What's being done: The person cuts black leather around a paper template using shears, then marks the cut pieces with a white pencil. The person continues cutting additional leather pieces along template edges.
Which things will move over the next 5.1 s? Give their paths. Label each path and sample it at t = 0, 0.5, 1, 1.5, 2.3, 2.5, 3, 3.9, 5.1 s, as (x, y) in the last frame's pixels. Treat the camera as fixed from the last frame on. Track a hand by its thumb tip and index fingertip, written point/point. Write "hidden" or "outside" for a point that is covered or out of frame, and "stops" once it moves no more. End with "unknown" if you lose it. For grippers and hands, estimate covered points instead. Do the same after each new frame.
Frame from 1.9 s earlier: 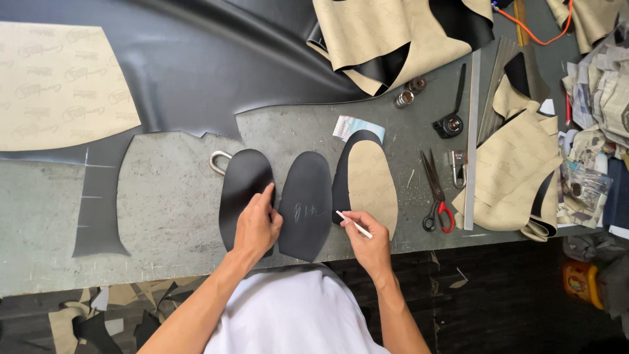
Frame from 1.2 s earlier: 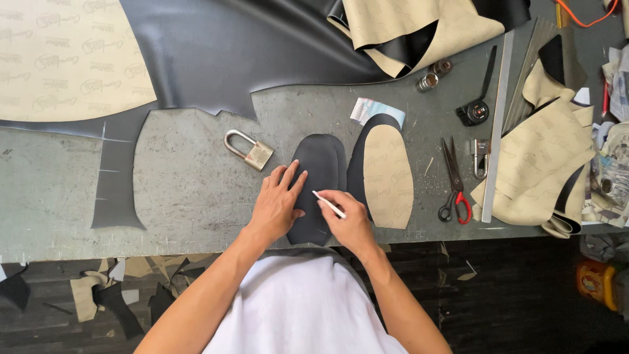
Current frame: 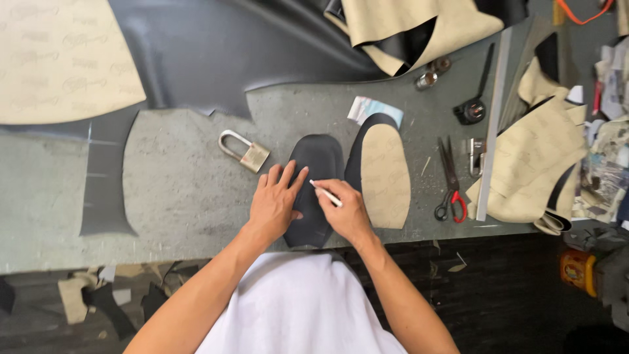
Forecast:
white pencil: (327, 194) (326, 205) (342, 209) (369, 202) (345, 196) (398, 196) (400, 190) (422, 190) (403, 162)
oval leather piece, black with beige back: (312, 189) (311, 193) (308, 197) (320, 197) (331, 193) (331, 196) (328, 196) (321, 196) (322, 216)
oval black leather piece with white writing: (338, 165) (338, 165) (338, 165) (326, 189) (319, 216) (318, 221) (311, 224) stops
stack of beige and black oval leather pieces: (381, 173) (381, 173) (381, 173) (381, 173) (381, 173) (381, 173) (380, 171) (362, 173) (349, 173)
left hand: (296, 218)/(304, 168) (295, 222)/(304, 170) (294, 224)/(301, 173) (310, 190)/(300, 157) (305, 174)/(302, 160) (318, 188)/(303, 162) (310, 191)/(302, 160) (306, 188)/(299, 161) (307, 185)/(300, 162)
right hand: (319, 193)/(316, 183) (318, 205)/(315, 199) (335, 203)/(333, 194) (344, 195)/(355, 181) (330, 204)/(333, 184) (367, 199)/(385, 178) (374, 196)/(389, 175) (387, 184)/(410, 173) (375, 162)/(377, 145)

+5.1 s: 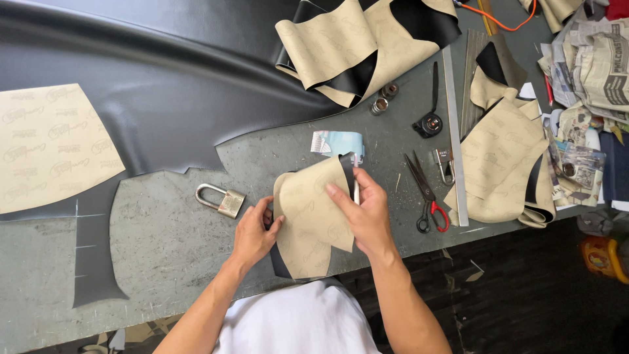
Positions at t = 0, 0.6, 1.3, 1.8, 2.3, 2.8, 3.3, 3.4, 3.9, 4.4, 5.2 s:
white pencil: (357, 184) (356, 224) (394, 215) (421, 209) (418, 205) (417, 206) (417, 205) (418, 204) (418, 205) (419, 204) (421, 196)
stack of beige and black oval leather pieces: (318, 201) (305, 225) (384, 225) (377, 218) (374, 216) (375, 217) (374, 216) (374, 216) (374, 215) (374, 216) (373, 210)
left hand: (284, 218)/(275, 197) (291, 219)/(277, 200) (361, 226)/(381, 190) (338, 217)/(338, 197) (195, 244)/(178, 238) stops
right hand: (331, 188)/(332, 172) (333, 230)/(340, 211) (398, 217)/(396, 201) (402, 206)/(408, 200) (399, 204)/(406, 197) (400, 204)/(405, 196) (400, 203)/(405, 196) (399, 203)/(404, 196) (403, 202)/(404, 196) (403, 202)/(405, 196) (402, 197)/(410, 182)

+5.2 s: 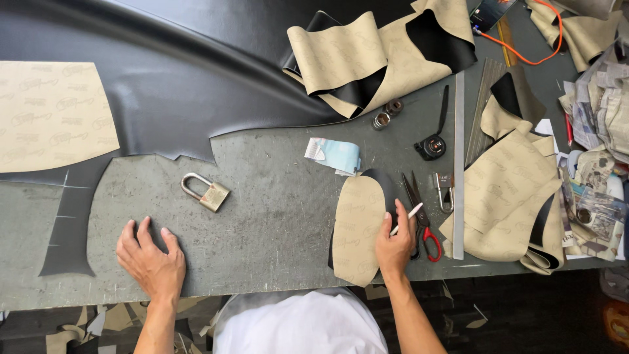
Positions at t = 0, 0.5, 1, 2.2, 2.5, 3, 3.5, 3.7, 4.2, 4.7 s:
white pencil: (407, 218) (400, 223) (400, 221) (400, 219) (401, 220) (403, 202) (202, 169) (169, 165) (234, 180) (189, 98)
large brass padlock: (206, 192) (206, 192) (206, 192) (206, 192) (206, 192) (206, 192) (206, 192) (192, 187) (236, 196) (251, 201)
large black leather sheet: (187, 73) (187, 73) (187, 73) (187, 73) (187, 73) (187, 73) (187, 73) (187, 73) (101, 27) (106, 46)
left hand: (166, 230)/(147, 222) (166, 230)/(148, 222) (167, 230)/(148, 221) (167, 229)/(147, 221) (166, 231)/(147, 222) (154, 231)/(132, 218) (14, 218)/(20, 209) outside (55, 189)/(47, 194) (55, 209)/(44, 222)
right hand: (387, 216)/(397, 202) (382, 220)/(391, 205) (378, 220)/(390, 203) (378, 219)/(389, 204) (379, 219)/(388, 204) (378, 200)/(388, 184) (180, 181)/(187, 153) (148, 179)/(154, 149) (218, 190)/(217, 172) (162, 105)/(170, 79)

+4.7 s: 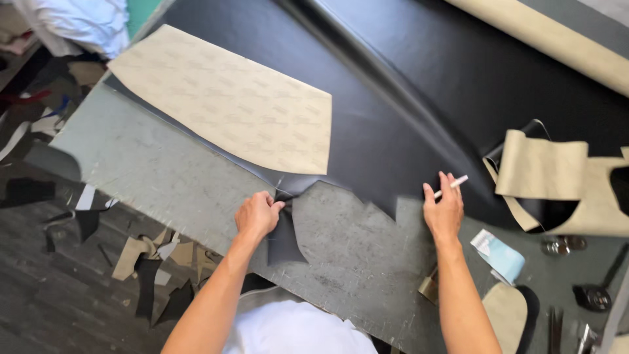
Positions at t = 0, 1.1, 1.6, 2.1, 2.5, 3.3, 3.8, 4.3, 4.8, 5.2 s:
white pencil: (451, 186) (346, 174) (330, 168) (331, 158) (332, 157) (336, 159) (332, 164) (419, 194) outside outside
large beige template: (231, 101) (239, 122) (228, 125) (233, 118) (236, 121) (237, 123) (235, 123) (233, 121) (230, 129) (230, 129)
left hand: (285, 203)/(271, 207) (237, 153)/(221, 133) (226, 153)/(214, 136) (184, 130)/(160, 108) (173, 132)/(161, 114) (160, 128)/(150, 115) (165, 126)/(144, 115) (177, 130)/(158, 112) (316, 178)/(309, 153) (344, 192)/(337, 163)
right hand: (423, 178)/(440, 161) (340, 189)/(337, 176) (321, 180)/(322, 165) (306, 166)/(312, 147) (308, 168)/(313, 145) (312, 171)/(319, 144) (310, 172)/(313, 145) (392, 189)/(404, 169) (512, 346)/(529, 337) (526, 353)/(539, 344)

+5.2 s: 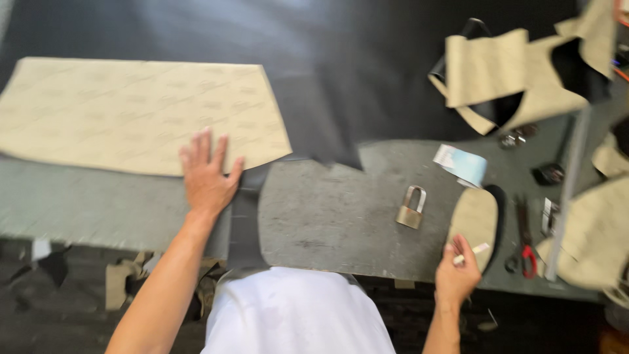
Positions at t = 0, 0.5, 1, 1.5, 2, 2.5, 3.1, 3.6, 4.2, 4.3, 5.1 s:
white pencil: (471, 254) (505, 267) (598, 208) outside (617, 134) outside outside outside (474, 41) (454, 52) (503, 99)
large brass padlock: (412, 207) (412, 207) (412, 207) (412, 207) (412, 207) (412, 207) (604, 130) (590, 99) (447, 50) (448, 52) (481, 87)
small silver padlock: (549, 217) (549, 217) (584, 202) (609, 193) (597, 139) outside outside outside (498, 54) (511, 68) (524, 101)
shiny metal socket: (511, 141) (511, 141) (511, 141) (511, 141) (511, 141) (607, 122) (624, 98) outside (600, 82) (593, 83) (530, 91)
dark metal socket: (527, 132) (527, 132) (527, 132) (527, 132) (527, 132) (615, 112) outside outside (487, 48) (474, 55) (526, 80)
left hand: (244, 157)/(226, 131) (309, 171)/(304, 149) (423, 193)/(427, 174) (465, 180)/(469, 163) (509, 165)/(513, 149) (551, 148)/(555, 132) (621, 139)/outside (603, 112)/(612, 95) (488, 55)/(489, 34) (488, 55)/(489, 35) (574, 80)/(582, 62)
right hand: (451, 243)/(461, 231) (514, 250)/(525, 241) (622, 189)/outside outside outside outside outside outside (532, 33)/(537, 13) (515, 42)/(520, 20) (585, 80)/(594, 55)

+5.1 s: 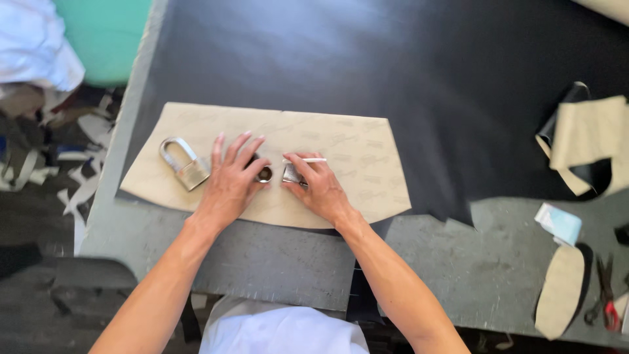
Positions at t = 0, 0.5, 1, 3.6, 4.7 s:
white pencil: (305, 160) (417, 151) (439, 139) stops
small silver padlock: (297, 175) (369, 158) stops
shiny metal socket: (263, 174) (332, 168) (345, 144) hidden hidden
dark metal socket: (251, 160) (283, 172) (174, 140) stops
left hand: (266, 181)/(268, 157) (343, 181)/(343, 159) (374, 206)/(377, 180) (412, 179)/(405, 173) (481, 190)/(475, 186)
right hand: (288, 180)/(291, 148) (455, 152)/(450, 144) (531, 180)/(542, 166) outside (619, 301)/outside

